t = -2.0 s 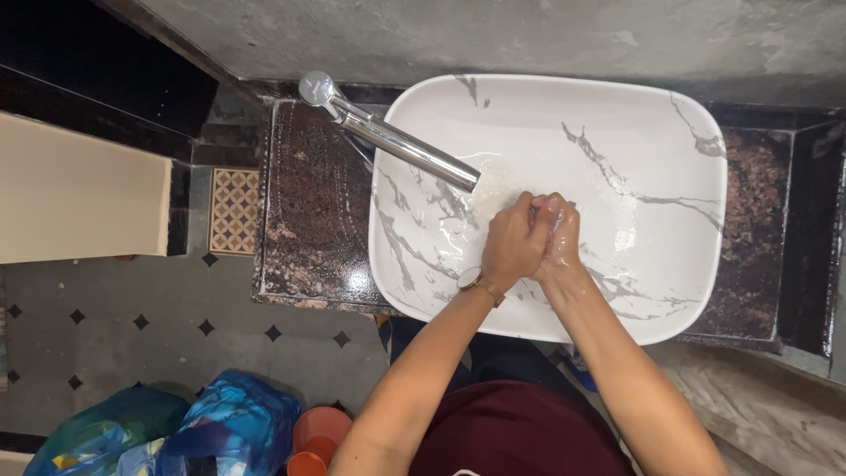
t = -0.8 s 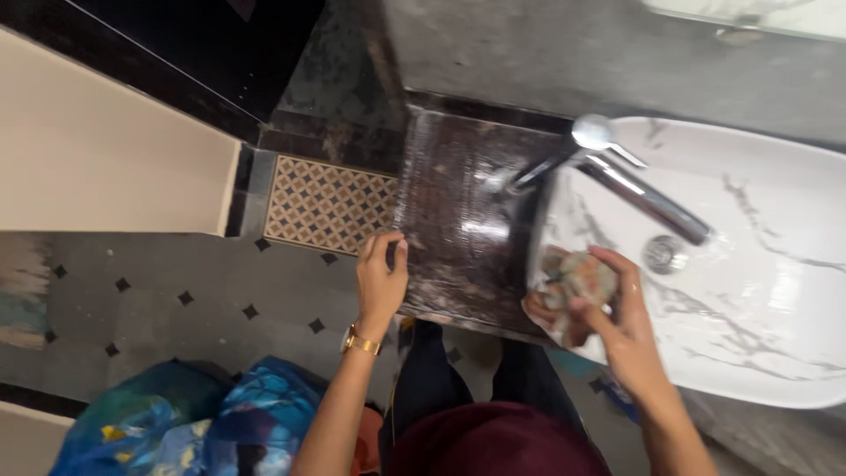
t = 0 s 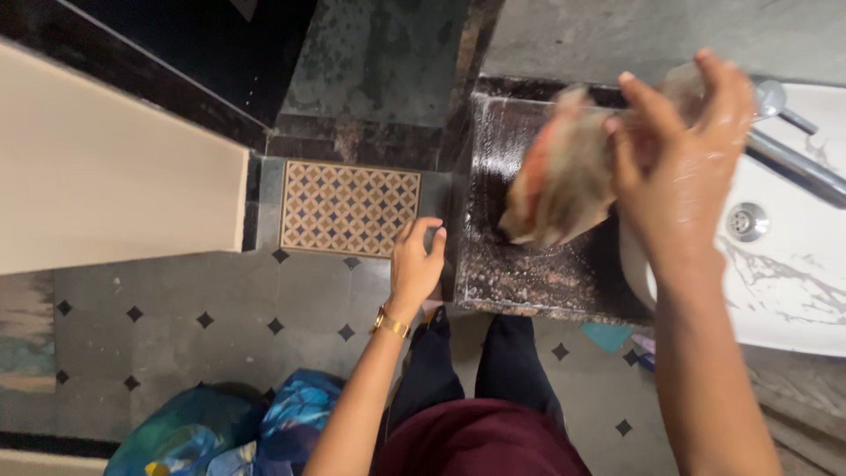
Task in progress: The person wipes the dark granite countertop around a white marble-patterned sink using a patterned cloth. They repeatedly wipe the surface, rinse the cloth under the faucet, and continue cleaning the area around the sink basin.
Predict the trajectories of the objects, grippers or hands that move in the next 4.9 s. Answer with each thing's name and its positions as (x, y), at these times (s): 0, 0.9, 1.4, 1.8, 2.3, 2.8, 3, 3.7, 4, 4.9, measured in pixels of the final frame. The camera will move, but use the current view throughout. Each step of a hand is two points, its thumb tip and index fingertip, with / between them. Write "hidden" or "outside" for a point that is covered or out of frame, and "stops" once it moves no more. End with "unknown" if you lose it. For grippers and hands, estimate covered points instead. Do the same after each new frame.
striped orange and cream cloth: (575, 169) (513, 226) (507, 152) (500, 215) (519, 184) (472, 210) (475, 243) (499, 264) (488, 221) (541, 248)
left hand: (442, 236)/(438, 228) (475, 231)/(454, 199) (436, 229)/(419, 201) (434, 225)/(424, 197) (404, 235)/(399, 212) (401, 234)/(401, 212) (436, 221)/(435, 199) (436, 218)/(440, 199) (426, 217)/(430, 199) (463, 229)/(444, 205)
right hand: (625, 142)/(640, 106) (475, 269)/(477, 236) (452, 160)/(480, 123) (465, 263)/(466, 225) (490, 197)/(490, 172) (438, 251)/(438, 223) (444, 297)/(442, 263) (488, 309)/(471, 281) (461, 235)/(463, 204) (533, 243)/(555, 213)

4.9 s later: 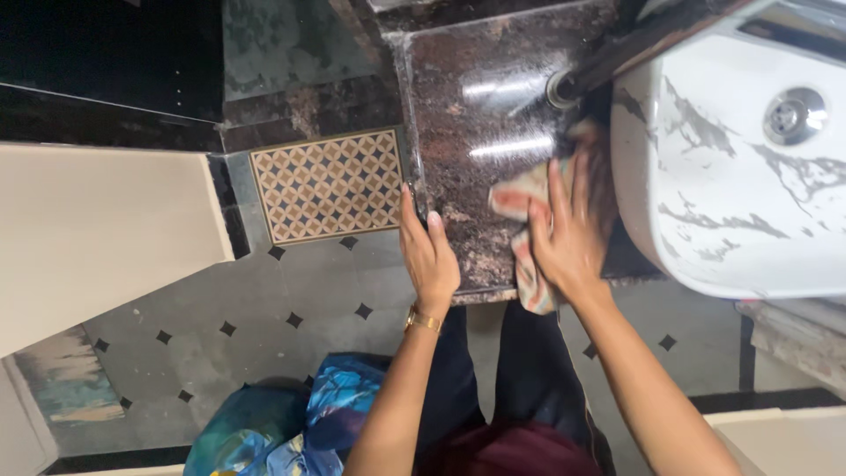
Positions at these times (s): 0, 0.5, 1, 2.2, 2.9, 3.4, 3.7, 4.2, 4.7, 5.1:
striped orange and cream cloth: (545, 212) (570, 249) (548, 176) (556, 62) (337, 117) (528, 58) (538, 87) (434, 84) (432, 170) (428, 114)
left hand: (436, 213)/(407, 185) (417, 216)/(388, 190) (429, 220)/(399, 194) (433, 229)/(399, 203) (462, 248)/(448, 240) (440, 237)/(405, 209) (445, 244)/(411, 217) (439, 234)/(408, 208) (441, 229)/(411, 204) (442, 226)/(409, 202)
right hand: (533, 208)/(555, 160) (562, 287)/(565, 239) (495, 204)/(498, 156) (599, 49)/(632, 28) (350, 116)/(352, 95) outside (665, 34)/(659, 19) (455, 94)/(459, 65) (453, 194)/(442, 155) (410, 110)/(424, 59)

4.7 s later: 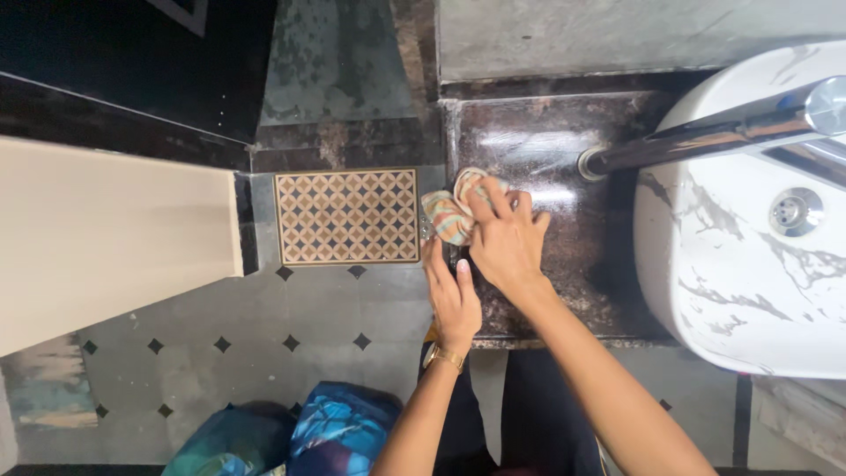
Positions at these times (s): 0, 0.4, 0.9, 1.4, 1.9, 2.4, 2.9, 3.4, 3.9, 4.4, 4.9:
striped orange and cream cloth: (460, 208) (460, 158) (533, 306) (502, 287) (527, 228) (514, 191) (532, 245) (524, 258) (515, 272) (520, 267) (527, 277)
left hand: (463, 261)/(437, 235) (464, 258)/(435, 233) (461, 258)/(431, 231) (446, 250)/(424, 224) (452, 248)/(426, 223) (459, 254)/(433, 227) (456, 260)/(431, 231) (457, 261)/(432, 230) (510, 218)/(511, 175) (507, 204)/(509, 156) (506, 200)/(508, 153)
right hand: (477, 230)/(470, 195) (444, 153)/(463, 111) (552, 318)/(550, 285) (513, 282)/(516, 262) (577, 177)/(608, 150) (527, 147)/(543, 137) (559, 226)/(577, 197) (558, 233)/(574, 190) (529, 245)/(563, 206) (570, 204)/(590, 179) (521, 258)/(545, 220)

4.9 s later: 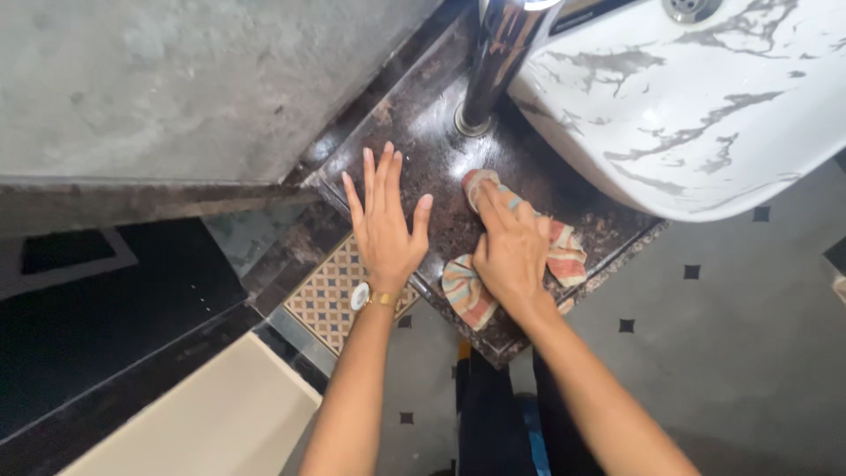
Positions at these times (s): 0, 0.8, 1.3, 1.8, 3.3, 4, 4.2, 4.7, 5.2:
striped orange and cream cloth: (509, 251) (524, 272) (525, 273) (498, 234) (508, 340) (566, 263) (484, 337) (691, 178) outside
left hand: (428, 200)/(396, 156) (424, 193)/(393, 149) (423, 192)/(393, 150) (400, 201)/(378, 158) (430, 256)/(397, 224) (429, 244)/(390, 214) (425, 238)/(388, 211) (442, 244)/(399, 213) (728, 211)/(693, 144)
right hand: (492, 236)/(484, 186) (547, 264)/(546, 209) (555, 232)/(558, 190) (491, 219)/(492, 187) (509, 351)/(506, 345) (576, 278)/(571, 253) (477, 361)/(470, 337) (670, 205)/(662, 180) outside

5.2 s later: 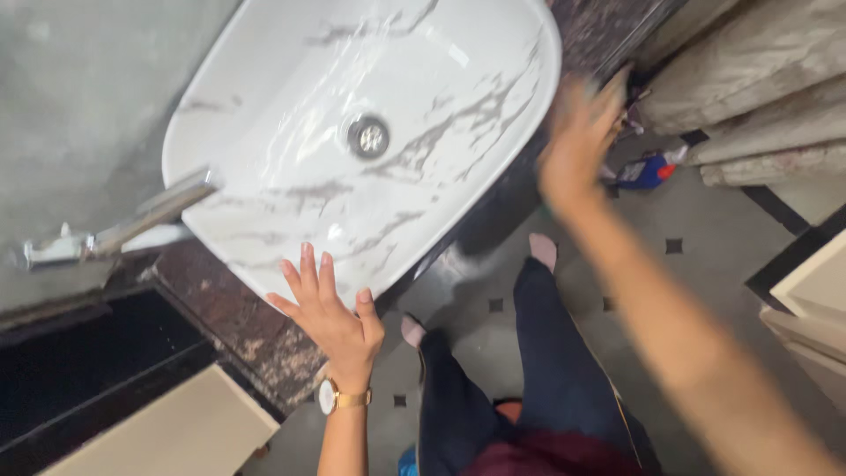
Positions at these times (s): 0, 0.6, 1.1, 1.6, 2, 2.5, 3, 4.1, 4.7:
striped orange and cream cloth: (582, 112) (567, 150) (466, 226) (383, 354) (546, 174) (630, 90) (597, 100) (573, 27) outside
left hand: (366, 288)/(322, 257) (442, 199)/(396, 152) (497, 192)/(443, 140) (540, 168)/(498, 120) (473, 244)/(443, 199) (386, 296)/(357, 251) (398, 290)/(364, 249) (575, 70)/(499, 50) (558, 75)/(498, 52)
right hand: (562, 128)/(565, 90) (579, 150)/(600, 122) (450, 253)/(443, 235) (377, 388)/(375, 362) (527, 182)/(560, 159) (599, 108)/(610, 81) (542, 174)/(541, 133) (564, 101)/(539, 64) outside

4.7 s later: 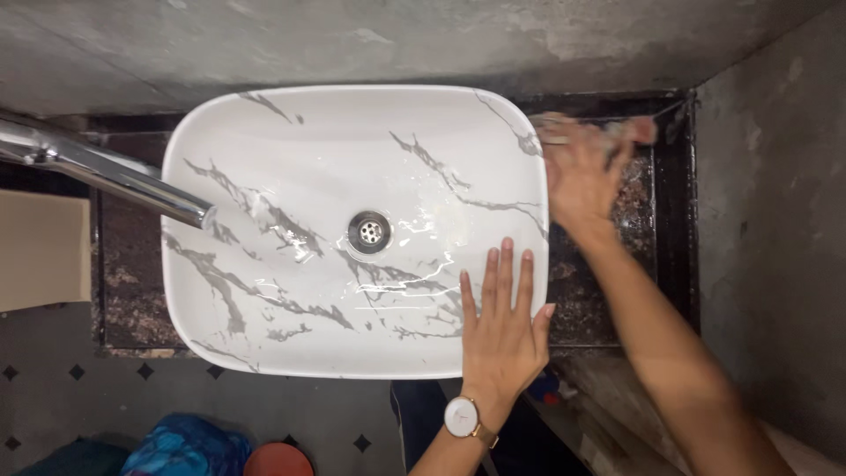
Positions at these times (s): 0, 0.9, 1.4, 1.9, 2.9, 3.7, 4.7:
striped orange and cream cloth: (592, 135) (604, 306) (590, 280) (656, 109) (623, 171) hidden (579, 220)
left hand: (549, 302)/(524, 246) (541, 288)/(521, 236) (542, 287)/(522, 235) (542, 287)/(521, 236) (538, 285)/(528, 234) (443, 278)/(437, 235) (445, 287)/(441, 250)
right hand: (549, 164)/(555, 145) (595, 323)/(617, 292) (546, 307)/(550, 277) (658, 131)/(658, 108) (615, 199)/(615, 184) (390, 337)/(380, 327) (597, 261)/(623, 212)

